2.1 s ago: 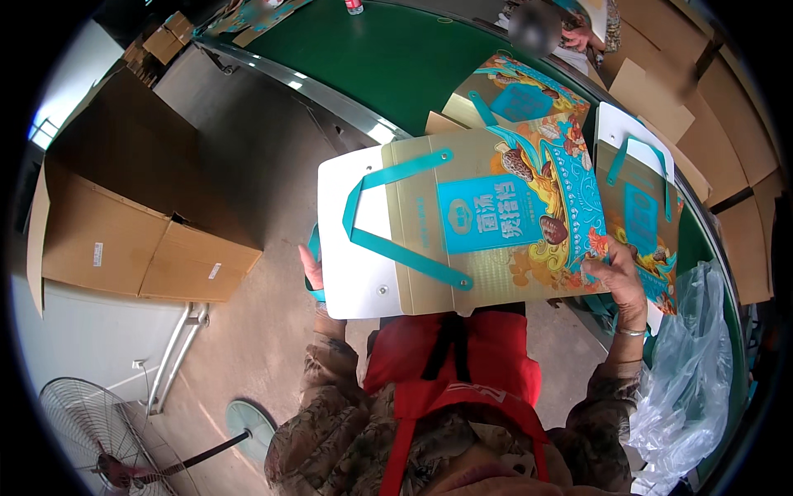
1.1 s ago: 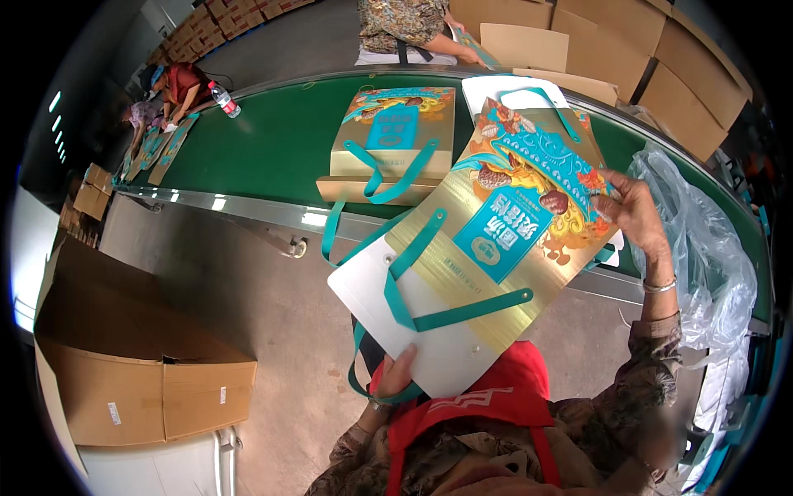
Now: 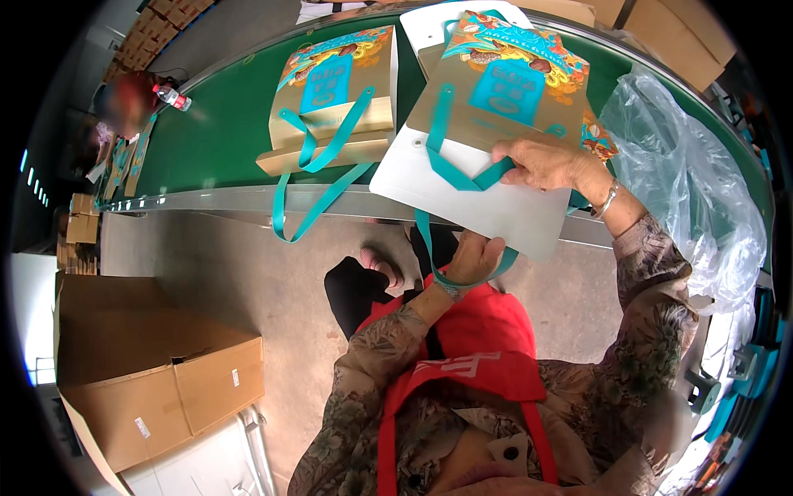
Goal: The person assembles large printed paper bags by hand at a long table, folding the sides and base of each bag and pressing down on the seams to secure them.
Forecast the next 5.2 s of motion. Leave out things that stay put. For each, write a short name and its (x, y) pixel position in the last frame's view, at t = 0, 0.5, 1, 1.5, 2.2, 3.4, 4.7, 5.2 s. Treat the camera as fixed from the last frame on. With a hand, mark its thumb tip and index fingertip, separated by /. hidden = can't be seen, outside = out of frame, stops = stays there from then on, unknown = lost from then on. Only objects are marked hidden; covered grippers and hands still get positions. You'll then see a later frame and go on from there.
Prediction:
gold printed paper bag with teal handles: (489, 124) (494, 134) (504, 134) (524, 138) (523, 137) (530, 148) (517, 149) (515, 146)
left hand: (499, 232)/(502, 216) (430, 267)/(432, 265) (409, 202)/(412, 179) (447, 214)/(445, 202) (453, 200)/(438, 203) (494, 219)/(499, 224) (423, 209)/(431, 215) (432, 234)/(424, 200)
right hand: (502, 172)/(501, 160) (552, 123)/(563, 95) (562, 249)/(547, 216) (570, 250)/(573, 242) (577, 227)/(587, 227) (529, 234)/(519, 237) (572, 263)/(575, 247) (579, 245)/(579, 230)

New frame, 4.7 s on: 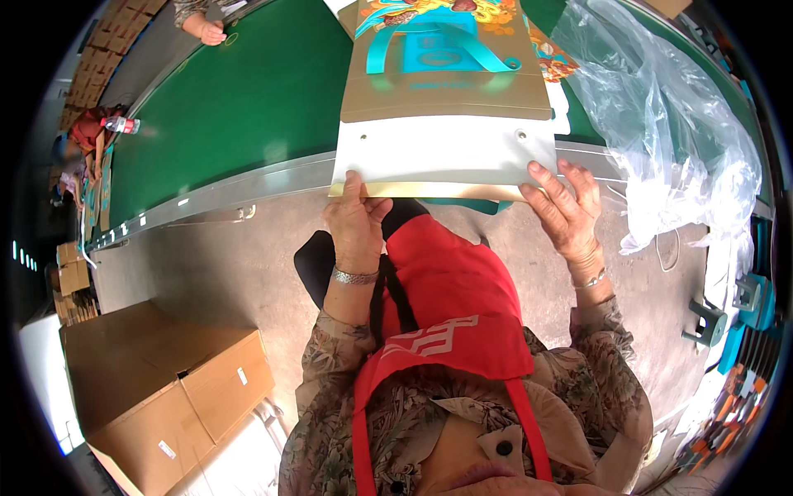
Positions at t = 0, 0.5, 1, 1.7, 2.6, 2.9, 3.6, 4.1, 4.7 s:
gold printed paper bag with teal handles: (442, 84) (432, 80) (433, 69) (435, 66) (447, 64) (442, 65) (437, 59) (405, 71) (225, 111)
left hand: (352, 171)/(364, 175) (361, 197)/(336, 163) (353, 179)/(351, 157) (350, 112)/(354, 133) (366, 114)/(362, 133) (366, 119)/(356, 129) (382, 127)/(382, 128) (371, 150)/(367, 139) (226, 225)/(201, 179)
right hand: (532, 203)/(531, 185) (536, 182)/(532, 164) (555, 171)/(549, 153) (542, 104)/(541, 112) (525, 105)/(570, 133) (526, 101)/(559, 96) (472, 145)/(462, 115) (441, 173)/(432, 138) (257, 233)/(231, 199)

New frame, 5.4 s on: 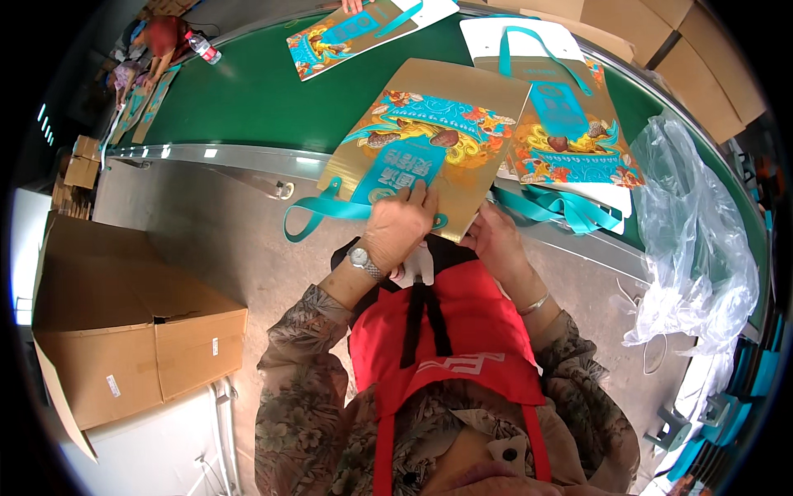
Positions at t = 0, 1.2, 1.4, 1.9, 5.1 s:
gold printed paper bag with teal handles: (421, 149) (425, 138) (424, 134) (415, 135) (390, 137)
left hand: (427, 215)/(428, 192) (420, 200)/(422, 177) (395, 183)/(400, 159) (412, 189)/(416, 173) (323, 240)/(328, 233)
right hand: (485, 199)/(463, 194) (481, 178)/(470, 164) (469, 201)/(470, 170) (468, 206)/(474, 172) (503, 237)/(500, 229)

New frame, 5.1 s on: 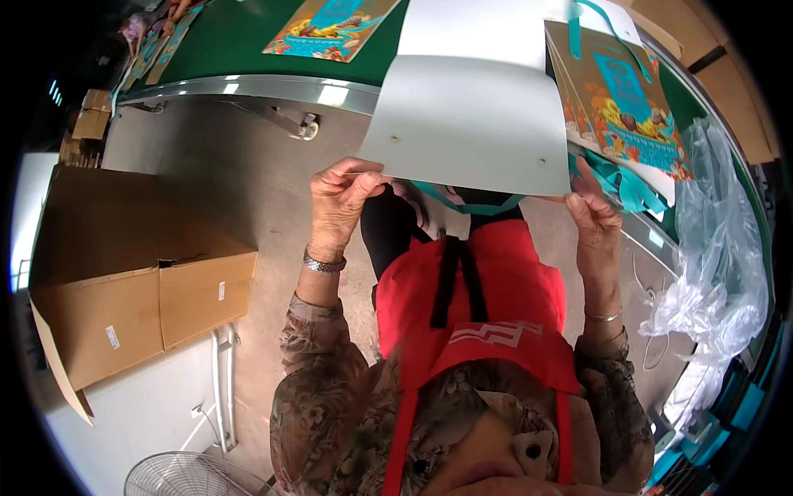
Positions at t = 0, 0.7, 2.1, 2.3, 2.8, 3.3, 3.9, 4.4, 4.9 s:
gold printed paper bag with teal handles: (471, 74) (484, 121) (474, 135) (479, 137) (487, 139) (479, 132) (481, 119) (479, 106) (480, 106)
left hand: (377, 174)/(380, 167) (398, 197)/(392, 201) (482, 222)/(491, 225) (410, 203)/(425, 202) (383, 206)/(404, 207) (375, 209)/(392, 208) (370, 196)/(369, 174) (388, 177)/(390, 172) (399, 168)/(393, 179)
right hand: (570, 204)/(568, 195) (555, 214)/(552, 220) (518, 235)/(515, 241) (525, 232)/(527, 236) (564, 229)/(532, 248) (541, 246)/(538, 243) (547, 231)/(546, 221) (552, 179)/(549, 181) (543, 161)/(540, 165)

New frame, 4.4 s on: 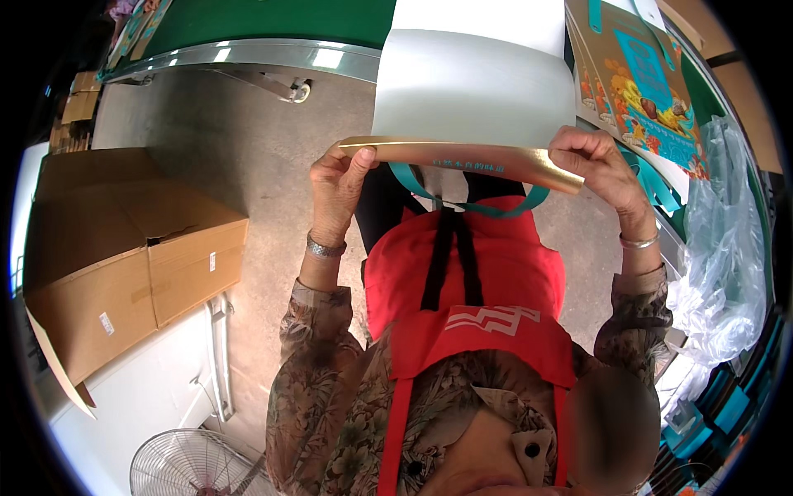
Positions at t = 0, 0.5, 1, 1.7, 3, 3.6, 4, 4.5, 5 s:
gold printed paper bag with teal handles: (475, 72) (477, 73) (473, 44) (476, 16) (467, 21) (471, 29) (474, 34) (478, 46) (459, 62)
left hand: (372, 150)/(375, 144) (385, 138)/(381, 150) (395, 127)/(402, 128) (404, 112)/(394, 107) (423, 129)/(431, 128) (434, 140)/(438, 141) (436, 143)/(438, 154) (426, 157)/(428, 157) (383, 177)/(387, 175)
right hand: (555, 156)/(552, 159) (546, 136)/(543, 140) (553, 140)/(555, 142) (549, 135)/(551, 137) (505, 154)/(513, 146) (476, 165)/(470, 171) (533, 179)/(531, 190) (562, 189)/(560, 203) (545, 213)/(535, 235)

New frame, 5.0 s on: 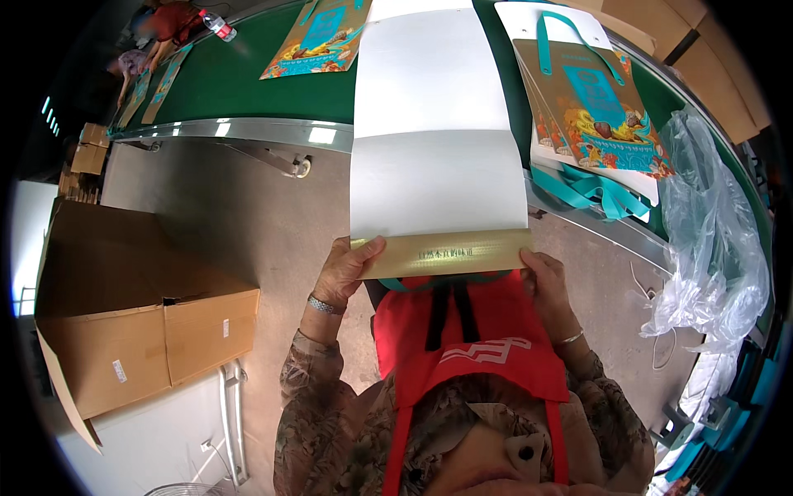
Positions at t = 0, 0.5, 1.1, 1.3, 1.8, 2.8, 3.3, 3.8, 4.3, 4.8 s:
gold printed paper bag with teal handles: (434, 130) (436, 147) (435, 190) (445, 212) (421, 255) (449, 69) (443, 70) (431, 115) (436, 118) (435, 123)
left hand: (382, 238)/(386, 237) (380, 260)/(387, 260) (348, 296)/(361, 292) (331, 322)/(349, 321) (189, 250)/(276, 231) (382, 97)/(376, 112) (356, 71)/(369, 90) (353, 163)/(359, 174) (366, 157)/(367, 170) (380, 174)/(383, 173)
right hand: (527, 249)/(522, 271) (525, 270)/(522, 292) (538, 247)/(546, 209) (527, 206)/(526, 166) (513, 203)/(505, 184) (521, 117)/(549, 103) (525, 104)/(527, 110) (516, 165)/(517, 168) (509, 163)/(522, 158) (499, 178)/(523, 153)

